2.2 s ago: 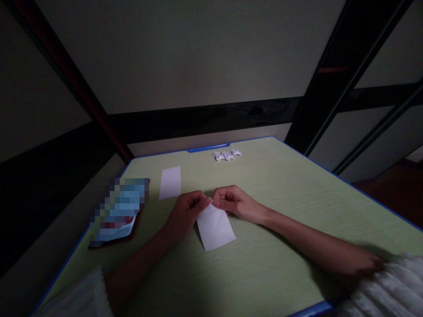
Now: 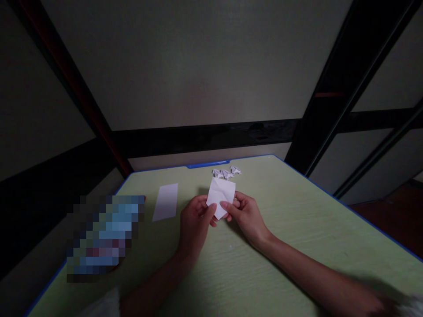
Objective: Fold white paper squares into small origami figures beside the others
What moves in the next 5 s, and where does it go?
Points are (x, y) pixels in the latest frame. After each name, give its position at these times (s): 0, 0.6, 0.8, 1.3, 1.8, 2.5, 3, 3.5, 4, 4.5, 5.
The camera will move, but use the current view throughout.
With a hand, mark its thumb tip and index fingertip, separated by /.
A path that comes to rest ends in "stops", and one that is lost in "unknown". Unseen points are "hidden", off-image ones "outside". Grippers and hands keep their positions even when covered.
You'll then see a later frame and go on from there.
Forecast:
folded white origami paper: (221, 195) (225, 201) (226, 205) (223, 204) (226, 209) (224, 207) (224, 210) (223, 210) (223, 210) (225, 209) (224, 216)
left hand: (217, 204)/(214, 201) (222, 210)/(220, 204) (223, 213)/(222, 206) (219, 211)/(220, 199) (222, 215)/(228, 209) (219, 206)/(217, 212) (219, 207)/(216, 216) (219, 207)/(217, 216) (215, 205)/(217, 209) (223, 210)/(224, 206) (221, 210)/(222, 208)
right hand: (219, 203)/(222, 203) (225, 198)/(223, 206) (227, 200)/(226, 200) (222, 201)/(221, 212) (223, 200)/(219, 209) (222, 198)/(221, 212) (221, 200)/(218, 214) (219, 204)/(217, 211) (220, 207)/(219, 216) (220, 205)/(223, 213) (224, 207)/(219, 202)

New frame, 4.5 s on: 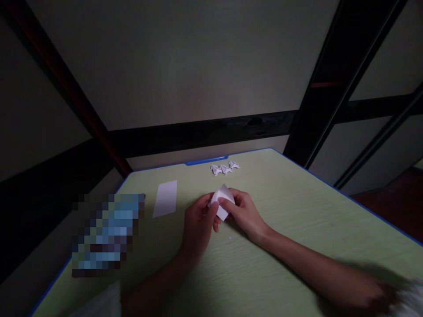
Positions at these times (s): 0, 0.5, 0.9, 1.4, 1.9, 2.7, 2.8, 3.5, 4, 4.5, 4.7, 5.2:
folded white origami paper: (223, 202) (221, 208) (222, 208) (223, 207) (224, 205) (225, 212) (224, 211) (217, 204) (220, 208) stops
left hand: (220, 202)/(222, 199) (219, 203)/(220, 201) (216, 203)/(219, 200) (216, 200)/(218, 210) (215, 202)/(219, 214) (221, 203)/(220, 217) (219, 202)/(220, 216) (211, 197)/(211, 208) (215, 198)/(214, 209) (216, 200)/(216, 208) stops
right hand: (217, 198)/(221, 206) (222, 200)/(216, 195) (225, 201)/(219, 202) (226, 199)/(223, 207) (220, 196)/(221, 197) (222, 198)/(223, 208) (221, 198)/(222, 207) (226, 191)/(220, 192) (224, 195)/(218, 196) (221, 202)/(220, 198) (223, 196)/(219, 198) (221, 194)/(216, 196)

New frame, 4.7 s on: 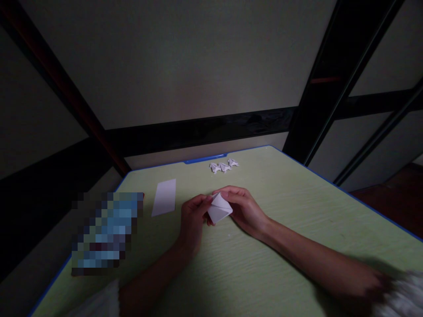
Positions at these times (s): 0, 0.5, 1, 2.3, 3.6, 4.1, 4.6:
right hand: (221, 194)/(218, 196) (220, 192)/(215, 194) (213, 202)/(214, 200) (217, 195)/(220, 200) stops

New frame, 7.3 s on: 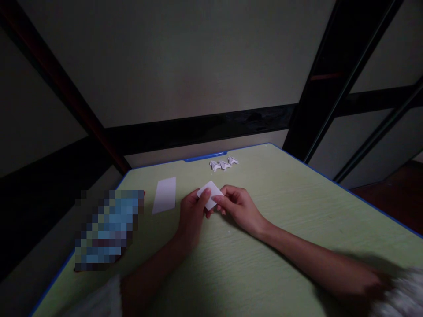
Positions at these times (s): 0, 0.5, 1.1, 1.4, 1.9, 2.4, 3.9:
left hand: (212, 190)/(213, 201) (210, 187)/(208, 202) (211, 190)/(213, 203) (212, 191)/(217, 201) (216, 193)/(220, 201) (219, 196)/(221, 201) (218, 197)/(220, 204)
right hand: (212, 196)/(219, 204) (218, 191)/(221, 199) (215, 201)/(213, 198) (217, 197)/(215, 198) (218, 194)/(221, 196) (221, 192)/(223, 194) (217, 192)/(220, 199)

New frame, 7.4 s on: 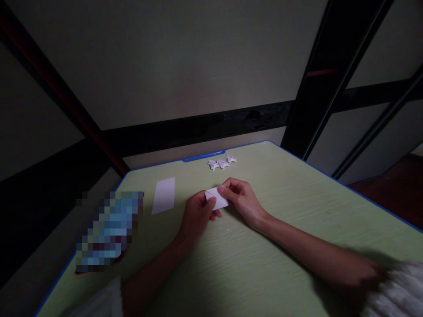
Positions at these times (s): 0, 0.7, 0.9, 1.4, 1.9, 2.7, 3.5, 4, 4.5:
left hand: (218, 198)/(220, 202) (216, 195)/(218, 200) (218, 196)/(219, 199) (219, 198)/(220, 199) (220, 199)/(219, 199) (214, 194)/(214, 196) (217, 194)/(216, 198) stops
right hand: (217, 187)/(223, 194) (218, 195)/(220, 188) (217, 196)/(219, 190) (221, 194)/(220, 193) (224, 196)/(224, 197) (218, 192)/(221, 194) (219, 193)/(223, 196) (218, 191)/(222, 193) (218, 196)/(224, 188)

